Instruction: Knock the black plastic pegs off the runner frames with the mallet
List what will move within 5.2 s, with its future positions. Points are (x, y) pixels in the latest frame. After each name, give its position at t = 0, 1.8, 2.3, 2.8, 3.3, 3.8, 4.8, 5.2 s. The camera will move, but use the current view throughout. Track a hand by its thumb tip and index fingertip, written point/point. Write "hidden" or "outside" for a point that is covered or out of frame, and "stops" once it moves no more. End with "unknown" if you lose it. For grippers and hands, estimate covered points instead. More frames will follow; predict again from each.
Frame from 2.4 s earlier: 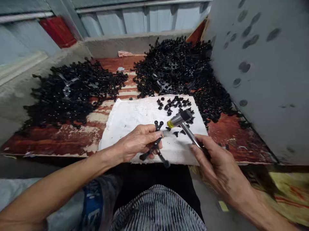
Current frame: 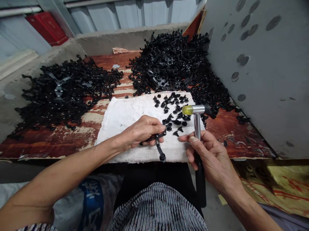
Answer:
mallet with yellow and black tips: (198, 148) (203, 134) (214, 135) (194, 138) (197, 147) (202, 146) (205, 143) (205, 143)
black X-shaped plastic runner frame: (156, 137) (156, 138) (156, 137) (155, 138) (162, 150) (159, 136) (159, 130) (160, 130)
left hand: (168, 128)/(161, 134) (165, 130)/(160, 136) (165, 130)/(160, 136) (164, 131)/(160, 137) (171, 145)/(164, 139) (164, 133)/(158, 135) (163, 126)/(160, 127) (164, 127)/(161, 127)
right hand: (189, 135)/(185, 138) (209, 148)/(197, 123) (213, 147)/(208, 121) (203, 146)/(189, 125) (183, 138)/(185, 141) (194, 143)/(189, 139) (200, 141)/(195, 129) (201, 141)/(196, 129)

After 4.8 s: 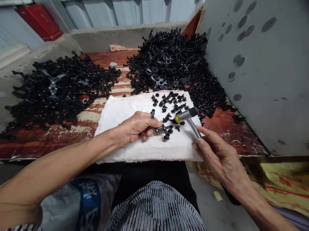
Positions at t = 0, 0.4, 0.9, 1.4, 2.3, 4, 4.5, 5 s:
black X-shaped plastic runner frame: hidden hidden hidden hidden hidden hidden (137, 90) (144, 103)
left hand: (161, 125)/(158, 126) (162, 126)/(159, 126) (163, 126)/(160, 125) (163, 126)/(160, 125) (162, 125)/(161, 126) (80, 53)/(66, 49) (141, 87)/(138, 82) (145, 110)/(145, 102)
right hand: (197, 140)/(193, 128) (198, 140)/(193, 128) (198, 139)/(193, 128) (198, 140)/(193, 128) (201, 144)/(194, 126) (202, 138)/(200, 125) unknown

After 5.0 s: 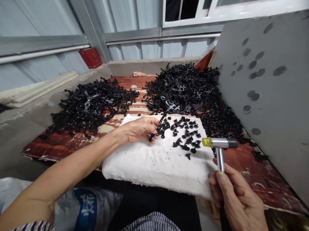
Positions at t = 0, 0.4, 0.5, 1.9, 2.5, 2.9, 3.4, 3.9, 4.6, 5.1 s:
mallet with yellow and black tips: (222, 176) (225, 178) (226, 178) (226, 178) (226, 177) (227, 177) (204, 155) (187, 130) (185, 132) (194, 146)
black X-shaped plastic runner frame: (158, 127) (157, 128) (155, 126) (157, 125) (157, 125) (157, 125) (158, 125) (157, 124) (156, 125) (154, 121)
left hand: (158, 133)/(159, 126) (162, 132)/(161, 126) (157, 129)/(159, 121) (161, 124)/(159, 121) (163, 124)/(159, 121) (163, 125)/(160, 120) (162, 124)/(160, 120) (161, 123)/(161, 121) (161, 125)/(161, 123) (159, 120)/(155, 116)
right hand: (216, 171)/(212, 165) (219, 170)/(215, 165) (220, 170)/(216, 165) (220, 169)/(219, 168) (221, 169)/(219, 170) (221, 169)/(219, 166) (201, 158)/(194, 138) (191, 135)/(179, 119) (189, 137)/(178, 122) (185, 130)/(187, 131)

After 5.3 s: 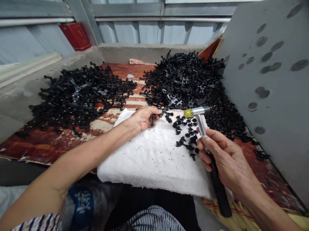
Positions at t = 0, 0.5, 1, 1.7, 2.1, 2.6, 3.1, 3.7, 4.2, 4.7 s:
mallet with yellow and black tips: (208, 151) (210, 153) (209, 152) (208, 153) (197, 123) (185, 121) (209, 131) (219, 157) stops
black X-shaped plastic runner frame: (157, 115) (158, 114) (158, 114) (157, 114) (156, 113) (156, 114) (151, 110) (160, 125) stops
left hand: (162, 112)/(157, 110) (161, 111)/(159, 108) (161, 111)/(160, 109) (162, 112)/(159, 108) (161, 111)/(160, 107) (160, 111)/(160, 108) (157, 107)/(156, 106) (166, 121)/(160, 124) stops
right hand: (200, 135)/(199, 133) (204, 139)/(204, 138) (203, 139)/(204, 138) (203, 141)/(201, 137) (193, 127)/(184, 109) (192, 125)/(180, 110) (204, 127)/(199, 109) (213, 145)/(208, 132) stops

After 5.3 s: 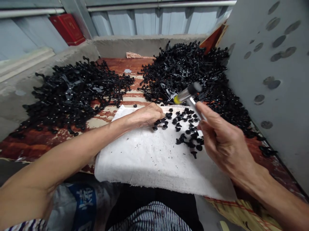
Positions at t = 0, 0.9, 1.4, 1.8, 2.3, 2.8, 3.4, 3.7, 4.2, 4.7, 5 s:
mallet with yellow and black tips: (204, 123) (204, 120) (196, 141) (192, 153) (174, 164) (184, 165) (223, 172) (222, 171) (221, 172) (219, 148) (207, 129)
black X-shaped plastic runner frame: (158, 121) (156, 122) (167, 136) (151, 139) (152, 139) (158, 136) (166, 128) (165, 128) (164, 127) (163, 125) (162, 124)
left hand: (162, 118)/(156, 119) (162, 119)/(156, 119) (173, 128)/(161, 133) (151, 111)/(152, 116) (151, 102)/(151, 107) (165, 127)/(160, 136) (174, 123)/(164, 128) (173, 123)/(164, 127) (172, 123)/(161, 125) (173, 126)/(161, 124) (172, 126)/(160, 123)
right hand: (200, 124)/(189, 105) (197, 125)/(185, 108) (182, 129)/(186, 130) (173, 143)/(176, 143) (155, 152)/(165, 151) (170, 146)/(175, 149) (212, 152)/(210, 159) (212, 150)/(207, 157) (210, 149)/(206, 158) (207, 143)/(200, 124) (206, 133)/(193, 113)

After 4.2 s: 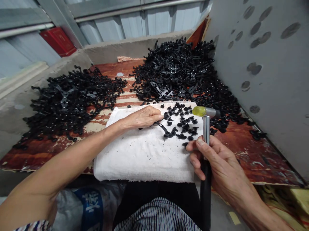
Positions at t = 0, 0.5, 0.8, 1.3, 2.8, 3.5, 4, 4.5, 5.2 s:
mallet with yellow and black tips: (206, 157) (204, 136) (193, 119) (190, 118) (205, 145) (209, 152) stops
black X-shaped plastic runner frame: hidden hidden hidden hidden (155, 72) (154, 122) (159, 120) (155, 125) (155, 126)
left hand: (163, 118)/(151, 122) (163, 121)/(152, 120) (162, 121)/(150, 120) (162, 119)/(151, 117) (164, 64)/(156, 67) (165, 116)/(158, 118) (169, 112)/(166, 112) (164, 120)/(160, 120) (162, 121)/(160, 120)
right hand: (195, 137)/(195, 147) (193, 132)/(186, 115) (193, 123)/(179, 106) (193, 123)/(180, 102) (197, 138)/(199, 132) (204, 138)/(205, 132) stops

